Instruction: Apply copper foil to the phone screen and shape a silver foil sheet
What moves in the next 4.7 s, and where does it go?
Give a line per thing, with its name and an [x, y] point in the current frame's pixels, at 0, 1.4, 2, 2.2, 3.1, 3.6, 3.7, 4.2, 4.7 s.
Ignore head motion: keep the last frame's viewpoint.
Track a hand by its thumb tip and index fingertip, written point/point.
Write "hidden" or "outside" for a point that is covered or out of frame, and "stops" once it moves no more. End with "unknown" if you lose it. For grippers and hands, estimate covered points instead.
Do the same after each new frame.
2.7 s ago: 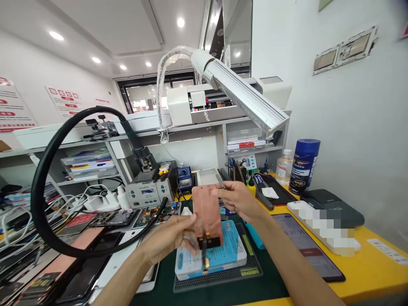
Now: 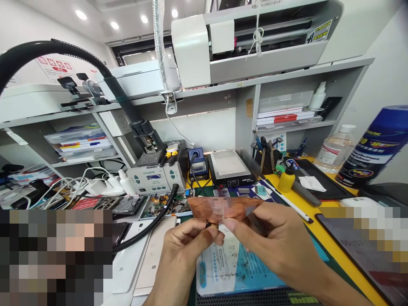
copper-foil-backed phone screen: [223, 209] [226, 194] [225, 194] [225, 194] [224, 195] [224, 195] [225, 195] [227, 194] [224, 198]
metal tweezers: hidden [251, 198] [252, 206] stops
left hand: [219, 226]/[219, 237] [222, 232]/[224, 246] [223, 232]/[223, 246] [223, 233]/[224, 247] [222, 232]/[224, 244] [222, 230]/[226, 243] [222, 231]/[226, 243] [219, 225]/[222, 237] [210, 221]/[215, 234]
right hand: [227, 219]/[227, 237] [229, 203]/[241, 223] [228, 202]/[245, 221] [228, 202]/[244, 220] [228, 200]/[248, 221] [228, 200]/[248, 223] [228, 199]/[247, 223] [229, 195]/[243, 216] [222, 212]/[234, 236]

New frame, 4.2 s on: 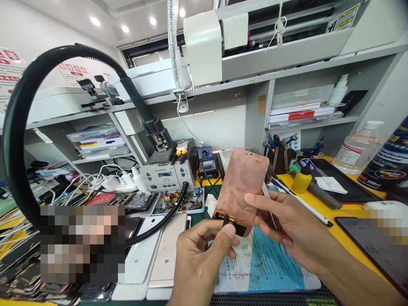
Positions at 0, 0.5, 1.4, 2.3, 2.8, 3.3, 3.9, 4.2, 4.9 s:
copper-foil-backed phone screen: [242, 192] [238, 197] [240, 191] [235, 201] [240, 194] [240, 192] [238, 191] stops
metal tweezers: [270, 209] [268, 208] [265, 207] [261, 215] [265, 205] [264, 205] [261, 210] [260, 212] [257, 212]
left hand: [234, 224]/[237, 235] [224, 219]/[229, 233] [223, 218]/[229, 234] [214, 222]/[218, 243] [215, 220]/[224, 242] [215, 220]/[225, 237] stops
right hand: [243, 194]/[258, 216] [238, 211]/[251, 235] [240, 200]/[251, 222] [236, 214]/[235, 230] [238, 205]/[243, 224] [238, 202]/[245, 223] [237, 200]/[249, 221] [237, 199]/[252, 220] [237, 198]/[248, 218]

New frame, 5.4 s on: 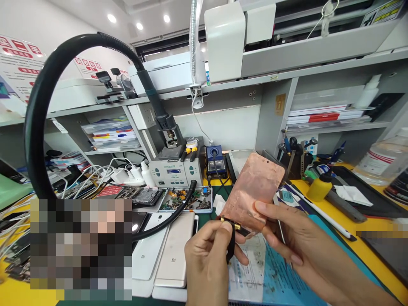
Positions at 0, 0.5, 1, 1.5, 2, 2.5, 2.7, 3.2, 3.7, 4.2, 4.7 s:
copper-foil-backed phone screen: [253, 194] [253, 194] [254, 193] [258, 191] [259, 200] [259, 192] [258, 193] [255, 195] [254, 198] [254, 198] [238, 185]
metal tweezers: [280, 219] [280, 220] [282, 220] [286, 220] [293, 219] [291, 217] [289, 220] [285, 220] [286, 222] [288, 218] [280, 207]
left hand: [227, 221]/[241, 241] [229, 221]/[242, 240] [227, 221]/[237, 236] [231, 221]/[240, 236] [237, 221]/[245, 240] [238, 223]/[247, 240] [239, 223]/[251, 243] [238, 225]/[252, 246] [239, 225]/[252, 251] [241, 224]/[248, 250] [229, 207]/[231, 213]
right hand: [256, 203]/[266, 224] [255, 201]/[264, 224] [257, 201]/[265, 224] [259, 201]/[267, 225] [260, 212]/[266, 240] [264, 204]/[273, 232] [261, 202]/[271, 228] [259, 200]/[270, 227] [258, 201]/[274, 229] [260, 201]/[273, 224] [270, 189]/[265, 204]

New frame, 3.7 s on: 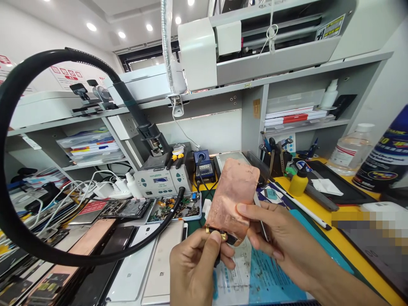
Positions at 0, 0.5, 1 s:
copper-foil-backed phone screen: [233, 201] [234, 201] [218, 189]
metal tweezers: [261, 221] [263, 217] [257, 207]
left hand: [219, 230]/[232, 254] [222, 228]/[229, 253] [210, 213]/[214, 218]
right hand: [237, 204]/[252, 230] [238, 204]/[251, 225] [246, 191]/[244, 205]

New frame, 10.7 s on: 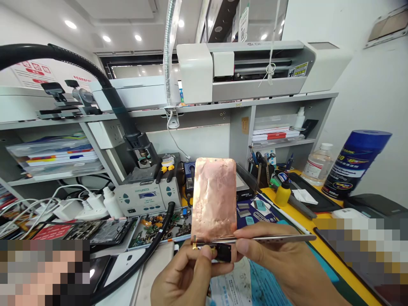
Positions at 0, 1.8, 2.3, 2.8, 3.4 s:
metal tweezers: [258, 240] [268, 236] [265, 235] [265, 231] [280, 250]
right hand: [237, 242]/[234, 236] [241, 240]/[239, 237] [242, 237]/[239, 234] [241, 234]/[240, 233] [244, 248]/[243, 245]

